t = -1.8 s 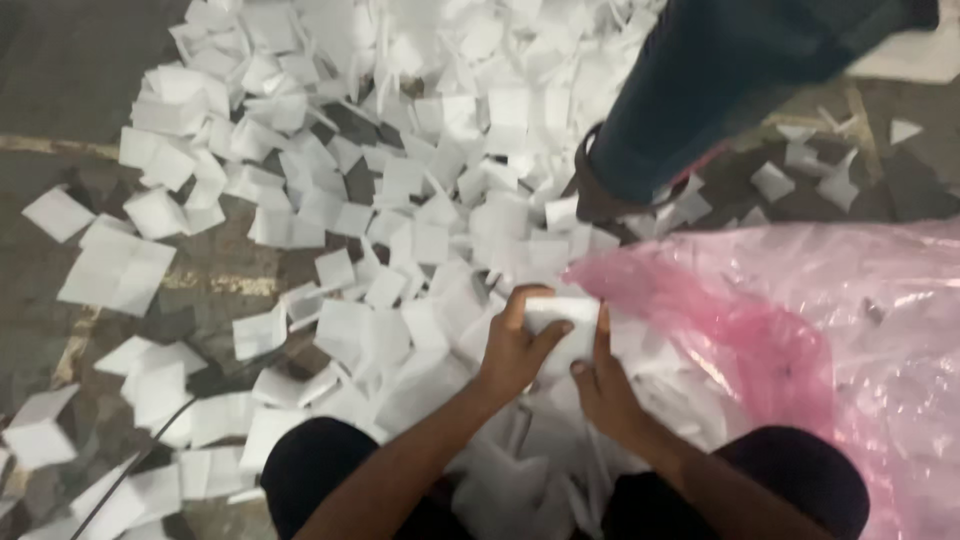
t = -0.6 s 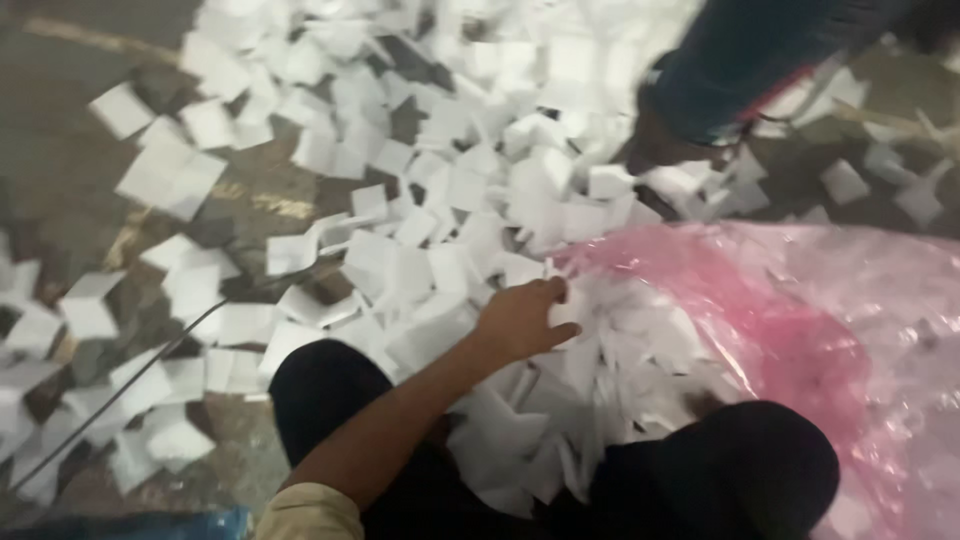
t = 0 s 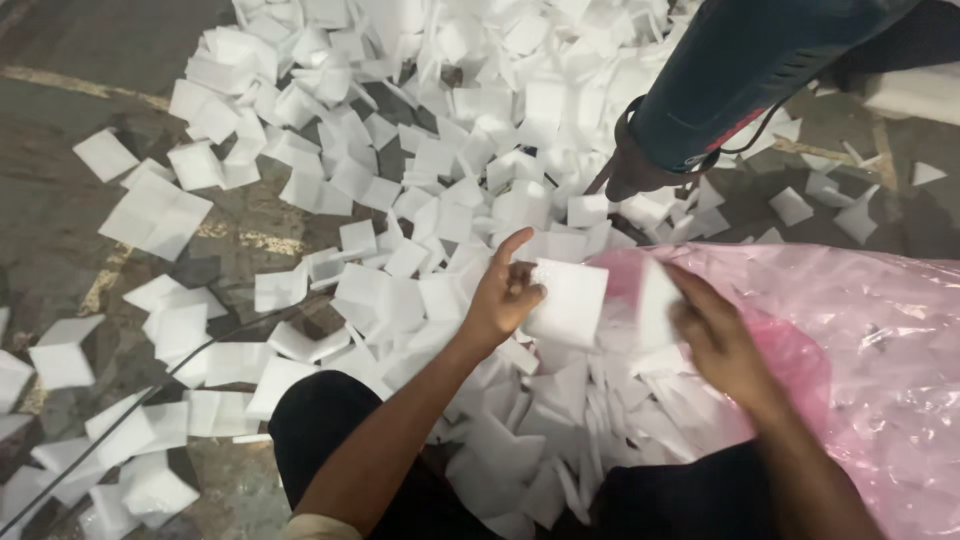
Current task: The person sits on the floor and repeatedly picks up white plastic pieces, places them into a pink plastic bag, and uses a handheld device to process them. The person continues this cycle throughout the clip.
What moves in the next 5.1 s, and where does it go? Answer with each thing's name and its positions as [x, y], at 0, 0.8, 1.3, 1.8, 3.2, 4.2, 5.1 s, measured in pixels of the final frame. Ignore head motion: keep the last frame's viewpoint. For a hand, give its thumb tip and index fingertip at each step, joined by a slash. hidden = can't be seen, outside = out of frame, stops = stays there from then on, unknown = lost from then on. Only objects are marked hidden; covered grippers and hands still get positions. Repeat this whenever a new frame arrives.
folded white foam piece: [567, 301] [569, 294] [584, 265] [586, 249] [566, 299] [563, 288] hidden
white foam square: [657, 307] [611, 280] [627, 248] [621, 238] [607, 302] [594, 292] hidden
left hand: [543, 292]/[532, 233] [580, 321]/[553, 257] [589, 256]/[569, 214] [595, 263]/[564, 202] [575, 281]/[555, 236] [571, 272]/[556, 243] [507, 315]/[501, 278]
right hand: [681, 314]/[671, 270] [622, 311]/[613, 267] [645, 257]/[618, 239] [631, 259]/[629, 224] [616, 309]/[604, 274] [589, 311]/[608, 268] [817, 414]/[850, 387]

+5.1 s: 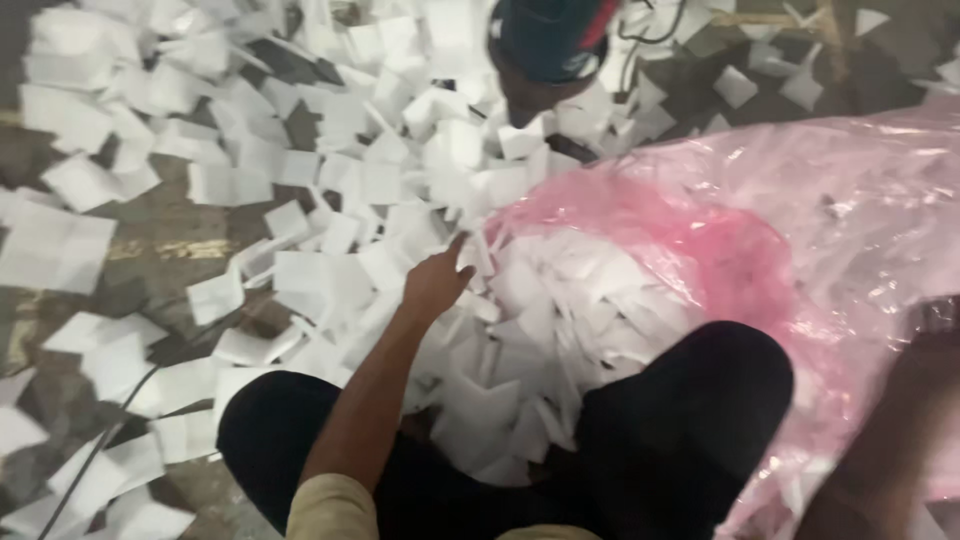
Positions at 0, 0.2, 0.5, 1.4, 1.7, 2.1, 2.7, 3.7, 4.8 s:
folded white foam piece: hidden hidden hidden [512, 232] [517, 227] [525, 241] [528, 163] [514, 213] [503, 104]
white foam square: hidden hidden hidden [571, 219] [560, 217] [563, 200] [566, 137] [556, 209] [553, 120]
left hand: [471, 267]/[457, 229] [464, 272]/[435, 240] [465, 274]/[447, 254] [492, 242]/[496, 213] [527, 257]/[506, 212] [535, 230]/[510, 192] [526, 131]/[509, 109] [524, 248]/[481, 165] [503, 83]/[468, 49]
right hand: [804, 298]/[836, 262] [677, 312]/[705, 280] [600, 298]/[625, 270] [588, 255]/[584, 185] [573, 255]/[573, 192] [593, 207]/[565, 177] [586, 119]/[536, 126] [548, 258]/[567, 188] [576, 100]/[532, 124]

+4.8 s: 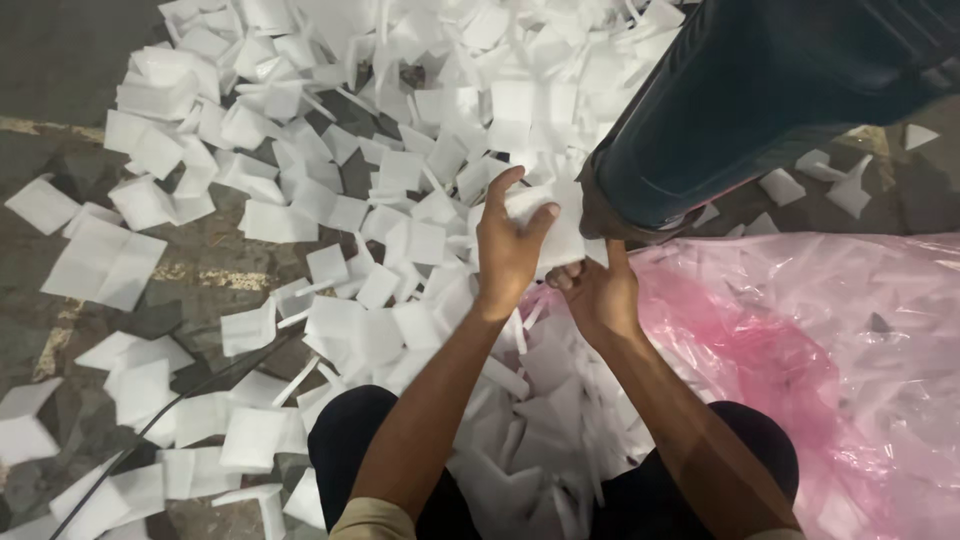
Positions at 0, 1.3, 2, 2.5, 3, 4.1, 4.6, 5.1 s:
folded white foam piece: hidden hidden [535, 358] [563, 370] [543, 352] [550, 333] [549, 340] [570, 400]
white foam square: hidden hidden hidden [630, 360] [587, 343] [588, 331] [592, 345] [579, 359]
left hand: [553, 211]/[524, 175] [492, 394]/[508, 353] [517, 372]/[515, 336] [532, 371]/[539, 341] [556, 389]/[529, 333] [557, 372]/[538, 310] [555, 385]/[519, 301] [548, 376]/[527, 313]
right hand: [617, 231]/[572, 244] [842, 445]/[847, 435] [680, 427]/[679, 407] [667, 356]/[672, 314] [601, 378]/[591, 319] [582, 368]/[595, 304] [576, 378]/[598, 319] [586, 381]/[579, 342]

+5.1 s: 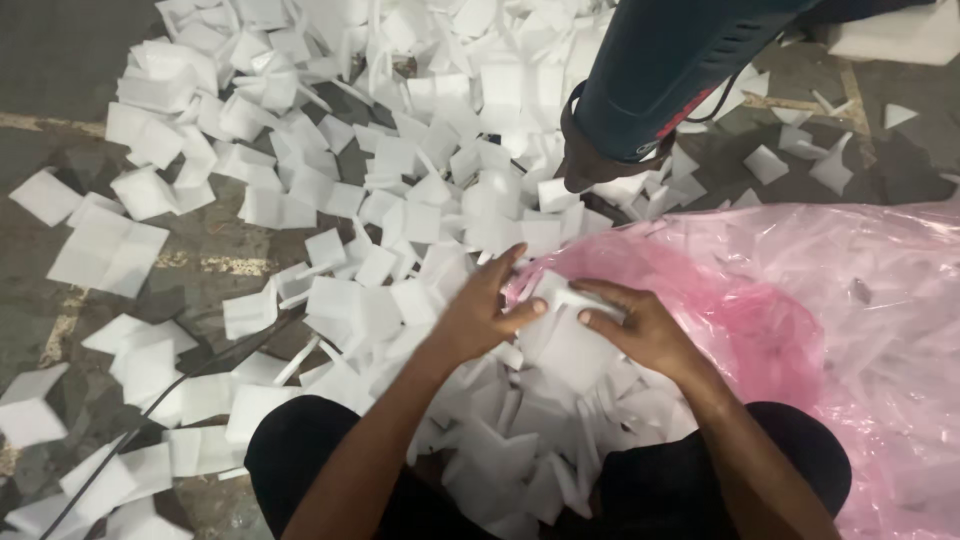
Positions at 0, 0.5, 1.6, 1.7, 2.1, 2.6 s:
folded white foam piece: [570, 337] [572, 313] [593, 225] [591, 220] [582, 277] [578, 299]
white foam square: [578, 299] [571, 263] [601, 197] [599, 193] [592, 236] [587, 265]
left hand: [549, 313]/[527, 257] [536, 290]/[532, 256] [554, 197]/[597, 210] [553, 193]/[596, 209] [553, 263]/[546, 232] [562, 296]/[542, 246]
right hand: [585, 319]/[578, 284] [594, 305]/[590, 280] [613, 213]/[602, 206] [609, 208]/[599, 201] [594, 264]/[584, 261] [590, 295]/[582, 284]

